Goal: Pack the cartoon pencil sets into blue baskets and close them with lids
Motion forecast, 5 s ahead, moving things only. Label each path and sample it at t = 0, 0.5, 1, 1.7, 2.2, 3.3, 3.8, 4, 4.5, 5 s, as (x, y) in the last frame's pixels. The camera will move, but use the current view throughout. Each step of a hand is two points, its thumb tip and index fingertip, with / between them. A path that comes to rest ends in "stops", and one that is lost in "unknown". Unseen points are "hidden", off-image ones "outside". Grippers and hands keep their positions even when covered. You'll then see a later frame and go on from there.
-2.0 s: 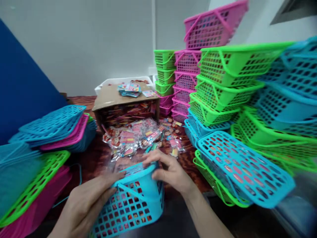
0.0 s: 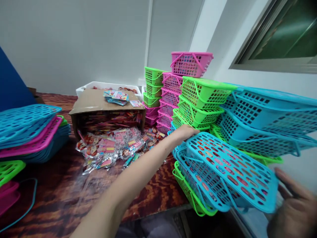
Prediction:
filled blue basket with lid: (229, 171) (230, 171) (221, 170) (223, 166) (292, 191) (172, 181) (155, 182) (150, 176) (199, 159) (223, 162)
left hand: (200, 134)/(196, 136) (206, 134)/(203, 134) (205, 135)/(210, 134) (201, 145)/(204, 127) (209, 153)/(229, 129) unknown

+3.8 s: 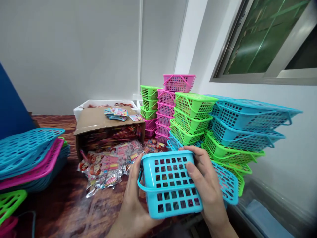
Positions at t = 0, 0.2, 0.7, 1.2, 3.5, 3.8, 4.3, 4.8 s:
filled blue basket with lid: (171, 183) (164, 181) (200, 159) (219, 161) hidden hidden (156, 177) (156, 177)
empty blue basket: hidden hidden hidden hidden outside outside (80, 233) (103, 227)
left hand: (170, 210)/(138, 160) (164, 206)/(129, 156) (174, 161)/(172, 152) (190, 148)/(191, 160) outside unknown
right hand: (192, 164)/(188, 149) (206, 158)/(187, 147) (234, 157)/(226, 151) (229, 175)/(225, 167) unknown

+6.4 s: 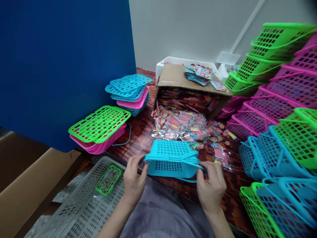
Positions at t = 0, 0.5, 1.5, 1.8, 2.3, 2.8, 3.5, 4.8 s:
empty blue basket: (172, 165) (173, 168) (203, 148) (211, 143) stops
empty blue basket: (172, 155) (173, 153) (169, 164) (167, 165) (169, 167) (173, 170) (171, 178) (194, 168)
empty blue basket: (172, 149) (172, 146) (171, 152) (171, 153) (172, 154) (173, 155) (175, 158) hidden
left hand: (147, 163)/(145, 156) (146, 160)/(146, 154) (149, 148)/(151, 147) (149, 146)/(151, 148) (152, 155)/(157, 153) (157, 155)/(161, 150) (157, 158)/(156, 162) unknown
right hand: (201, 167)/(198, 165) (200, 174)/(200, 177) unknown

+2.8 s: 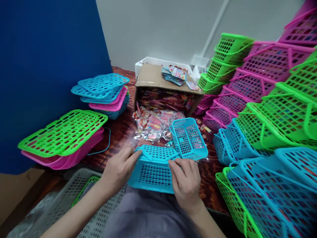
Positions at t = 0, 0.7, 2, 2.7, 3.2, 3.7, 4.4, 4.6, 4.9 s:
empty blue basket: (188, 139) (188, 139) (188, 139) (188, 139) (190, 140) (169, 163) (143, 160) (140, 160) (133, 160)
empty blue basket: (154, 172) (151, 181) (173, 166) (122, 147) (123, 147) (111, 137) (113, 135) stops
empty blue basket: (156, 155) (158, 158) hidden hidden (52, 123) stops
left hand: (136, 159)/(141, 153) (137, 162)/(137, 166) unknown
right hand: (174, 166)/(169, 162) (174, 170)/(170, 167) (194, 166)/(193, 166) (146, 152)/(146, 152) (185, 157)/(185, 150) (173, 189)/(166, 186) (159, 124)/(159, 118) (148, 128)/(151, 113) (153, 130)/(156, 123)

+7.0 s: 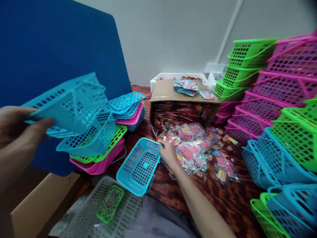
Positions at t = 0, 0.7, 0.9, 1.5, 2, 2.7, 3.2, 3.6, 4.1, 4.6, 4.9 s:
empty blue basket: (140, 165) (133, 156) stops
empty blue basket: (114, 141) (84, 127) stops
bunch of cartoon pencil sets: hidden (173, 151) (176, 156) (188, 197) (194, 198) (190, 202) (189, 199) (190, 206) (188, 211) (188, 209) (190, 205)
right hand: (160, 146)/(155, 145) (174, 156)/(177, 141) (183, 161)/(185, 157) (208, 207)/(197, 194) (206, 203)/(208, 190) (204, 203)/(197, 201) (202, 201)/(197, 197) (199, 216)/(196, 198) (199, 228)/(196, 201) (198, 228)/(195, 200) (198, 220)/(196, 196)

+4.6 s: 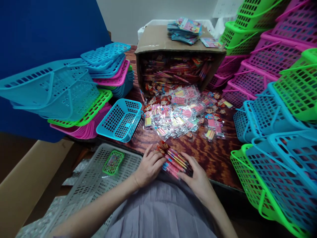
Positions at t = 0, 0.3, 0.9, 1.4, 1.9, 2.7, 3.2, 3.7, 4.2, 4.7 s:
bunch of cartoon pencil sets: (173, 159) (175, 157) (178, 152) (175, 157) (175, 159) (167, 155) (165, 152) (161, 153) (162, 153) (166, 157)
left hand: (162, 162)/(167, 160) (163, 159)/(169, 153) (169, 158)/(172, 141) (163, 159)/(169, 144) (162, 160)/(169, 144) (159, 155)/(169, 148) (155, 154)/(165, 145) (151, 152)/(161, 144) (150, 154)/(159, 148) (152, 155)/(160, 151)
right hand: (180, 171)/(181, 153) (181, 167)/(182, 150) (184, 160)/(185, 149) (182, 167)/(183, 150) (183, 171)/(180, 153) (162, 114)/(170, 107) (164, 111)/(171, 108) (189, 111)/(184, 105) (173, 151)/(165, 141) (185, 163)/(181, 144)

